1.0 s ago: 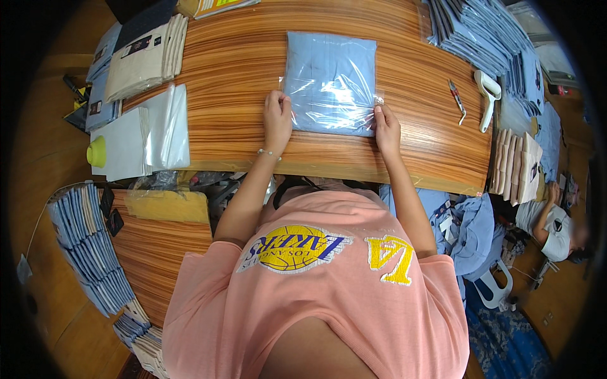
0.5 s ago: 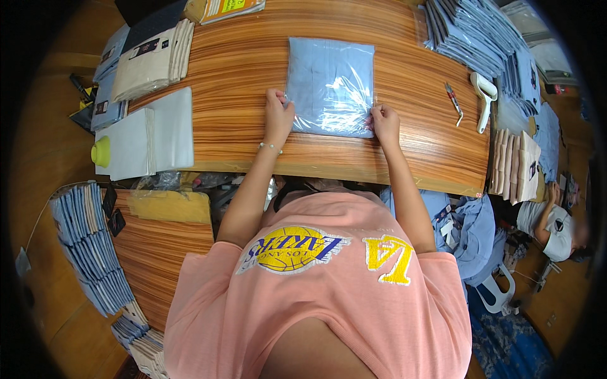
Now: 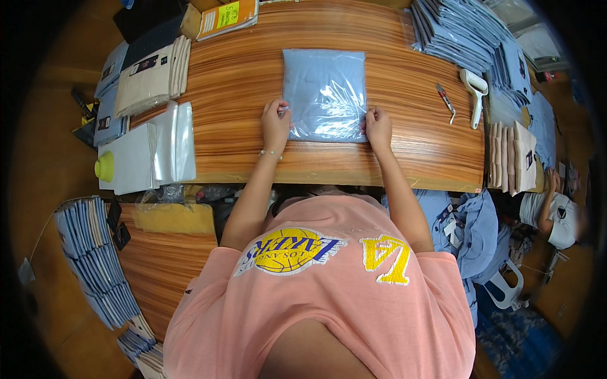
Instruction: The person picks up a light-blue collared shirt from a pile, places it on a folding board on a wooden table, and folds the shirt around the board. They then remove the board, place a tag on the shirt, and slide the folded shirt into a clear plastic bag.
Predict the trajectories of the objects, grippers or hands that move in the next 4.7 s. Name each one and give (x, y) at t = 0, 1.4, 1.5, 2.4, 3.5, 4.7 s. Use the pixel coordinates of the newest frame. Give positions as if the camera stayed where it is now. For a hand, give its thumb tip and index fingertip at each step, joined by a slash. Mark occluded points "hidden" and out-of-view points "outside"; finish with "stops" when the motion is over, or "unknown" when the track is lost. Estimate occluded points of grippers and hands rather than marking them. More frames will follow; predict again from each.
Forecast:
folded light-blue shirt in clear plastic bag: (325, 96) (323, 96) (325, 94) (338, 96) (332, 102) (355, 144)
left hand: (288, 110)/(287, 106) (282, 116)/(281, 100) (281, 116)/(279, 98) (297, 41)/(287, 34) (325, 68)/(317, 54) (314, 121)/(321, 113)
right hand: (367, 111)/(367, 116) (362, 111)/(365, 99) (366, 115)/(368, 103) (364, 43)/(368, 32) (333, 68)/(339, 52) (473, 43)/(471, 38)

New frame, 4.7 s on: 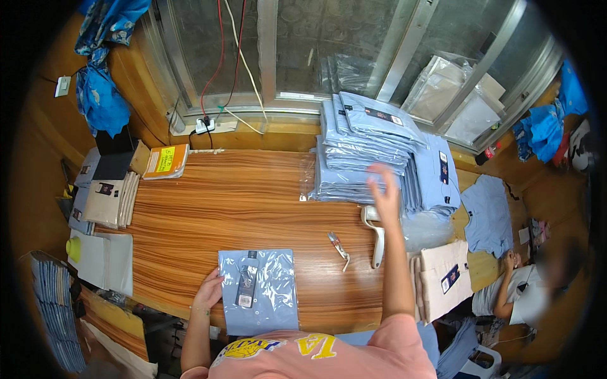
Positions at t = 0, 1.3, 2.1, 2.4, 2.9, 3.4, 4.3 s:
folded light-blue shirt in clear plastic bag: (259, 291) (260, 290) (372, 82) (364, 106) (370, 105) stops
unfolded light-blue collared shirt: (358, 338) (358, 338) (358, 338) (358, 338) (358, 338) (358, 338) (347, 355)
left hand: (216, 273)/(226, 265) (213, 269)/(226, 263) (335, 134)/(309, 124) (254, 264)/(233, 244) (257, 290)/(247, 269) (353, 255)/(355, 234) (347, 322)/(351, 319)
right hand: (361, 182)/(362, 175) (355, 133)/(357, 117) (396, 126)/(405, 121) (407, 122)/(406, 116) (358, 225)/(364, 214) (322, 359)/(324, 353) (358, 373)/(362, 370)

